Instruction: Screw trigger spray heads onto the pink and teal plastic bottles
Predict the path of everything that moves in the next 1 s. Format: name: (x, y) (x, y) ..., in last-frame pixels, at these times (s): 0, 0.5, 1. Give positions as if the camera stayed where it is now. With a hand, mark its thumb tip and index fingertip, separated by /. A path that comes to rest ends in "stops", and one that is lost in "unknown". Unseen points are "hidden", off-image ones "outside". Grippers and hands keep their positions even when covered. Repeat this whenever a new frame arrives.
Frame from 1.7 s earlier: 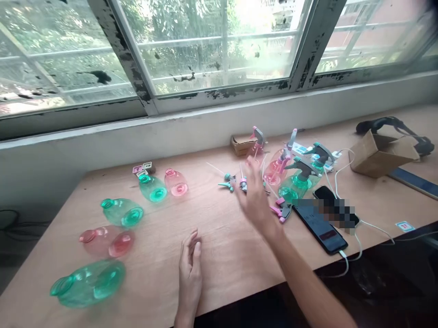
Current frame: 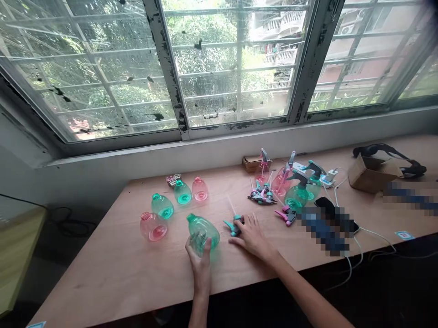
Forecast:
teal plastic bottle: (203, 233) (217, 239) (218, 239)
teal and grey trigger spray head: (235, 226) (279, 234) (275, 234)
left hand: (206, 238)/(194, 233) (216, 241)/(207, 233) (221, 242)/(200, 228)
right hand: (229, 240)/(232, 229) (292, 224)/(275, 228) (290, 226)/(272, 230)

